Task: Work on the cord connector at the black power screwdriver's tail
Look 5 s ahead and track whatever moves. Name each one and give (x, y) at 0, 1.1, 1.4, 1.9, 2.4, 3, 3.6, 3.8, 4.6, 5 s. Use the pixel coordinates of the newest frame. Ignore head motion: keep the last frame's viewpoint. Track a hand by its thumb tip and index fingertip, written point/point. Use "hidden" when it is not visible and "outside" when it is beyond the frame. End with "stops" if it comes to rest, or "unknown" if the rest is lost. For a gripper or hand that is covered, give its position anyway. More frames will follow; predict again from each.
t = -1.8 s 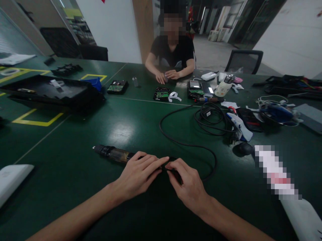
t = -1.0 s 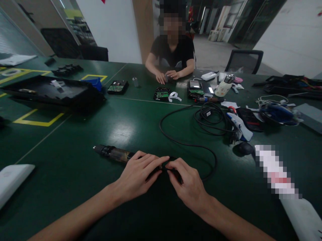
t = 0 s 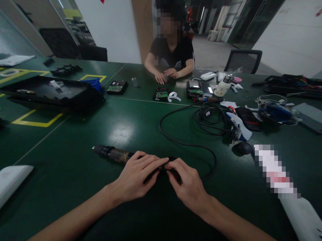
black corded power screwdriver: (126, 157) (126, 157) (126, 157) (126, 157) (126, 157) (126, 157) (126, 157) (126, 157) (94, 144) (51, 138)
left hand: (158, 171)/(168, 160) (158, 170)/(168, 159) (158, 170)/(169, 159) (158, 170)/(168, 158) (158, 171)/(169, 157) (158, 170)/(167, 161) (157, 172)/(168, 161) (159, 170)/(166, 160) (126, 146)/(133, 142) (82, 129)/(88, 126)
right hand: (171, 171)/(166, 169) (170, 171)/(166, 169) (170, 171)/(165, 169) (170, 171)/(166, 169) (171, 171)/(166, 169) (170, 172)/(165, 169) (171, 171)/(165, 169) (170, 171)/(165, 169) (181, 170)/(176, 165) (182, 169)/(176, 165)

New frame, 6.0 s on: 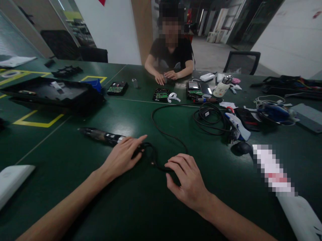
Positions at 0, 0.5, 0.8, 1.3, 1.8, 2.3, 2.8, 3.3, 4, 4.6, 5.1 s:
black corded power screwdriver: (111, 139) (135, 140) (134, 148) (134, 152) stops
left hand: (140, 151)/(146, 136) (150, 157)/(158, 146) (164, 159)/(166, 151) (167, 163)/(170, 156) (167, 163)/(170, 157) stops
right hand: (170, 172)/(165, 165) (171, 169)/(168, 167) (179, 161)/(176, 160) (178, 163)/(175, 159) stops

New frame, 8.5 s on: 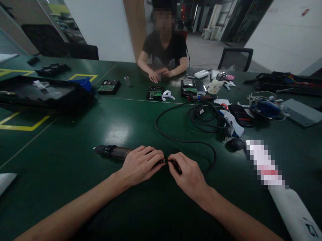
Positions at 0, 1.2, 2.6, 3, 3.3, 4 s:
black corded power screwdriver: (126, 155) (126, 155) (126, 154) (126, 154) (126, 155) (79, 143)
left hand: (162, 163)/(164, 157) (161, 163)/(166, 158) (162, 163)/(164, 157) (163, 163)/(166, 156) (163, 163)/(165, 155) (109, 148)/(116, 143)
right hand: (171, 163)/(168, 161) (171, 163)/(168, 162) (170, 163)/(168, 161) (171, 163)/(168, 161) (171, 163)/(168, 161) (172, 170)/(165, 163)

